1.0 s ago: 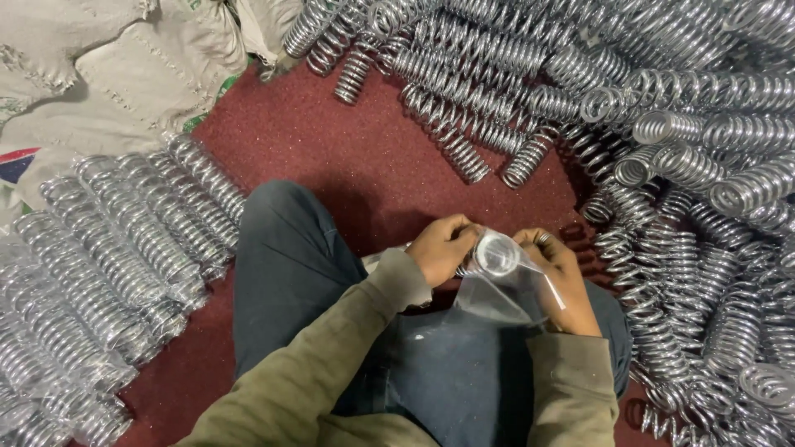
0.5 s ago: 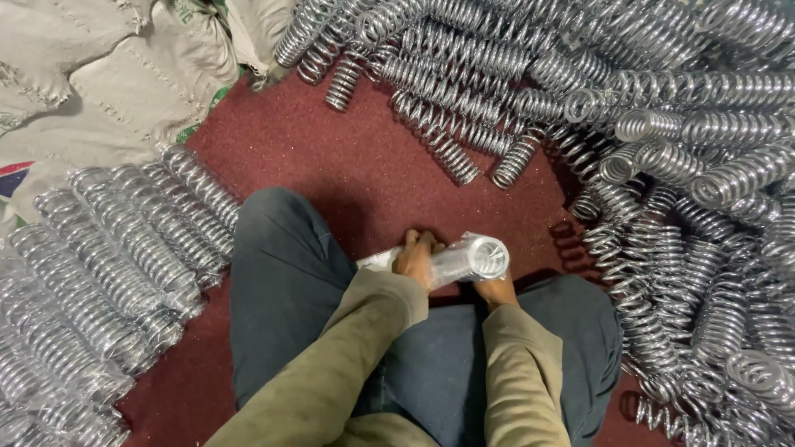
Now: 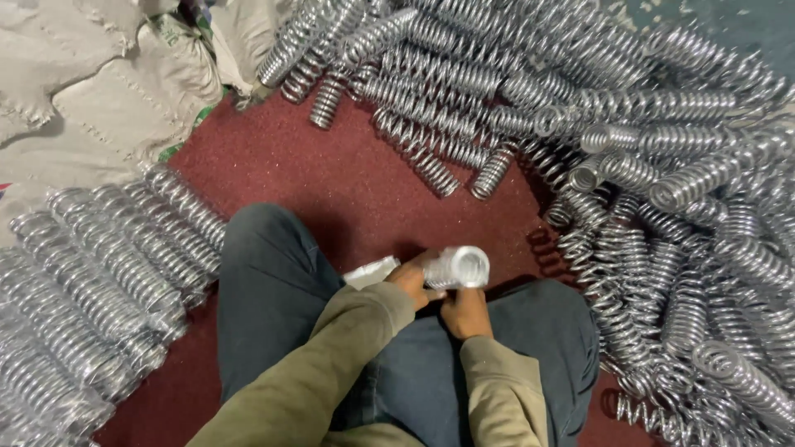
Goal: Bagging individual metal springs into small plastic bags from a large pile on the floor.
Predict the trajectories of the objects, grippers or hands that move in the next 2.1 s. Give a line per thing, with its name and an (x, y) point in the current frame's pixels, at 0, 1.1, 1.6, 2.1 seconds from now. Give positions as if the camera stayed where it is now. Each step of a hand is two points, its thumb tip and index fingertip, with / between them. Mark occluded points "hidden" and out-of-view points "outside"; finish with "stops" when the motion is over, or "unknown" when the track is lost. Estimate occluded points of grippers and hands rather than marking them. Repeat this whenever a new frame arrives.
chrome coil spring: (450, 269) (445, 311) (335, 278) outside
small clear plastic bag: (450, 269) (440, 306) (333, 275) outside
left hand: (445, 280)/(442, 251) (475, 319)/(473, 325) (351, 295)/(338, 265) (34, 355)/outside
right hand: (448, 294)/(458, 270) (459, 331)/(486, 309) (385, 361)/(387, 293) unknown

